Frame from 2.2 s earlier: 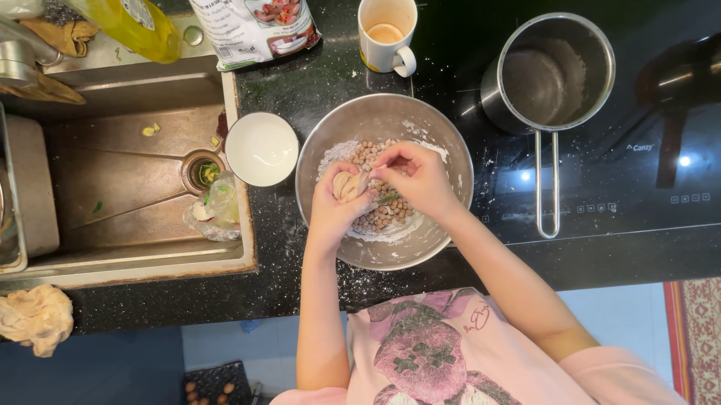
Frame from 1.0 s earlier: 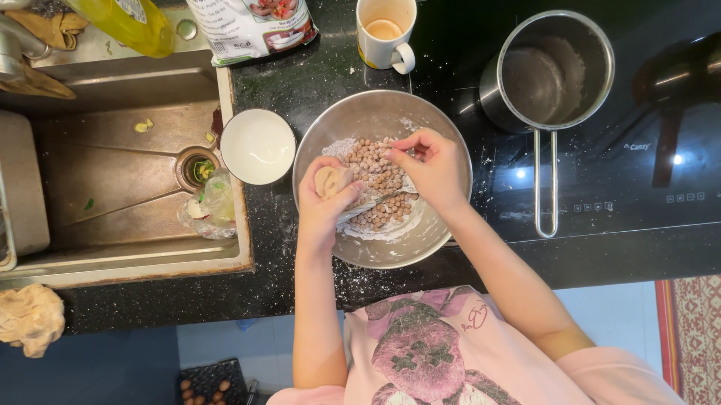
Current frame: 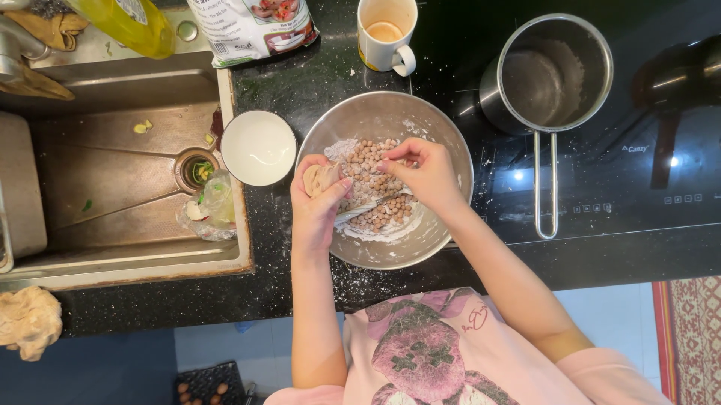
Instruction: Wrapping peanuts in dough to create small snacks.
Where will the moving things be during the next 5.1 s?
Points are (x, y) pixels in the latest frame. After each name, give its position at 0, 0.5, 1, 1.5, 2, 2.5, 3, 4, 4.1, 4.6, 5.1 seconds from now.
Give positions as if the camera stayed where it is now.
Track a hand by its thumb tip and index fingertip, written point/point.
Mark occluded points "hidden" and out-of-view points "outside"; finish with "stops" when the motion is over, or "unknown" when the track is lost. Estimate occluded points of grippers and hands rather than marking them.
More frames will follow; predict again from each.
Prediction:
beige lump of dough: (320, 179) (321, 177) (323, 176) (325, 178) (333, 182) (344, 185) (340, 185) (332, 182) (328, 181) (319, 179) (319, 180)
left hand: (347, 182)/(328, 164) (346, 182)/(329, 164) (350, 181)/(333, 165) (352, 182)/(335, 166) (360, 188)/(342, 170) (369, 197)/(355, 175) (368, 196)/(353, 176) (355, 190)/(342, 169) (353, 188)/(338, 167) (339, 186)/(324, 164) (341, 188)/(326, 164)
right hand: (383, 166)/(385, 160) (387, 158)/(382, 148) (384, 155)/(378, 146) (379, 165)/(368, 152) (370, 179)/(358, 155) (388, 154)/(384, 159) (383, 159)/(389, 153) (389, 163)/(382, 157) (391, 157)/(387, 159) (381, 161)/(395, 168) (382, 164)/(386, 159)

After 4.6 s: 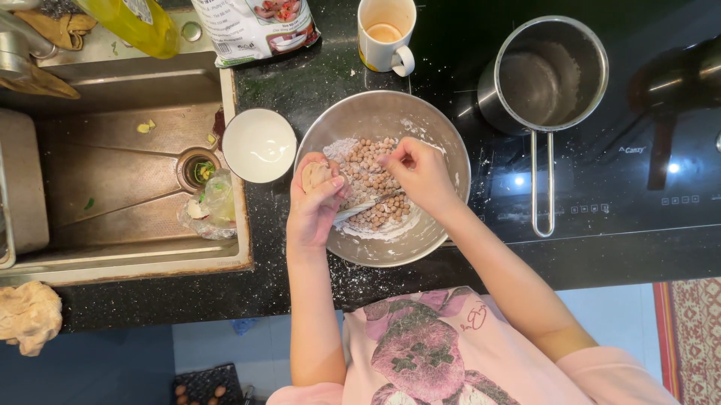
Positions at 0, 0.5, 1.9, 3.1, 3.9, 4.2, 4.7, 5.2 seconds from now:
beige lump of dough: (318, 175) (318, 177) (330, 179) (354, 185) (351, 184) (350, 185) (340, 177) (342, 178)
left hand: (338, 183)/(323, 161) (340, 184)/(324, 161) (357, 185)/(341, 167) (376, 199)/(364, 178) (372, 197)/(363, 175) (372, 199)/(361, 176) (365, 188)/(351, 170) (365, 190)/(352, 170)
right hand: (380, 159)/(393, 166) (380, 161)/(385, 156) (371, 177)/(362, 140) (399, 146)/(388, 131) (386, 158)/(384, 154) (383, 167)/(395, 160) (387, 160)/(395, 157) (391, 180)/(393, 180)

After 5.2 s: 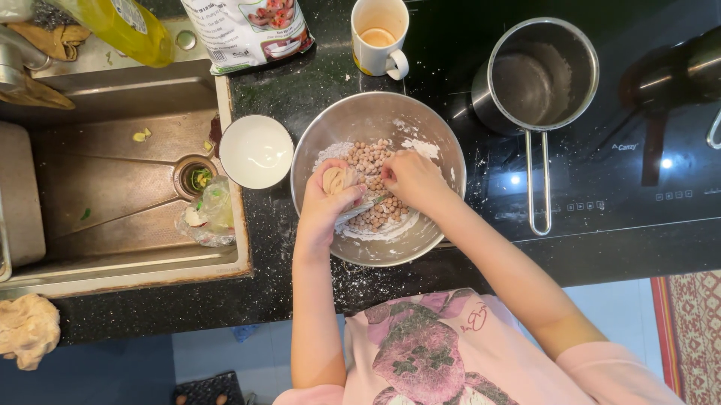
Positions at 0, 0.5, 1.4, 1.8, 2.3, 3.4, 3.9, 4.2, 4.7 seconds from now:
beige lump of dough: (339, 179) (337, 179) (337, 179) (338, 179) (343, 186) (350, 189) (347, 185) stops
left hand: (362, 190)/(349, 171) (361, 188)/(348, 169) (362, 189)/(347, 169) (361, 190)/(347, 169) (367, 198)/(354, 177) (376, 204)/(364, 184) (370, 198)/(357, 177) stops
right hand: (388, 181)/(390, 181) (382, 150)/(376, 154) (381, 156)/(380, 158) (382, 159)/(387, 156) (388, 157)/(380, 145) (382, 167)/(384, 165) (411, 140)/(399, 146) (396, 159)/(396, 151) (395, 158)/(396, 152)

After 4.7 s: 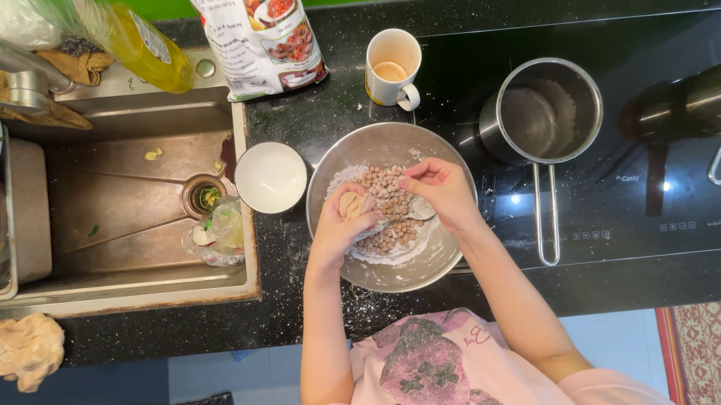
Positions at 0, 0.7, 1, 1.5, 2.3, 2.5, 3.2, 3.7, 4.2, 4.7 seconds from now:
beige lump of dough: (355, 205) (358, 204) (359, 203) (358, 203) (368, 213) (368, 212) (362, 210) stops
left hand: (377, 216)/(366, 197) (378, 216)/(368, 196) (378, 216)/(369, 196) (380, 214)/(367, 196) (386, 229)/(381, 208) (387, 228)/(380, 207) (383, 223)/(374, 204) stops
right hand: (404, 180)/(405, 175) (409, 181)/(410, 181) (409, 181)/(412, 185) (405, 177)/(404, 160) (381, 205)/(382, 200) (387, 193)/(389, 198) (399, 181)/(400, 177) (399, 178)/(398, 183) (400, 180)/(398, 183) (398, 185)/(399, 184)

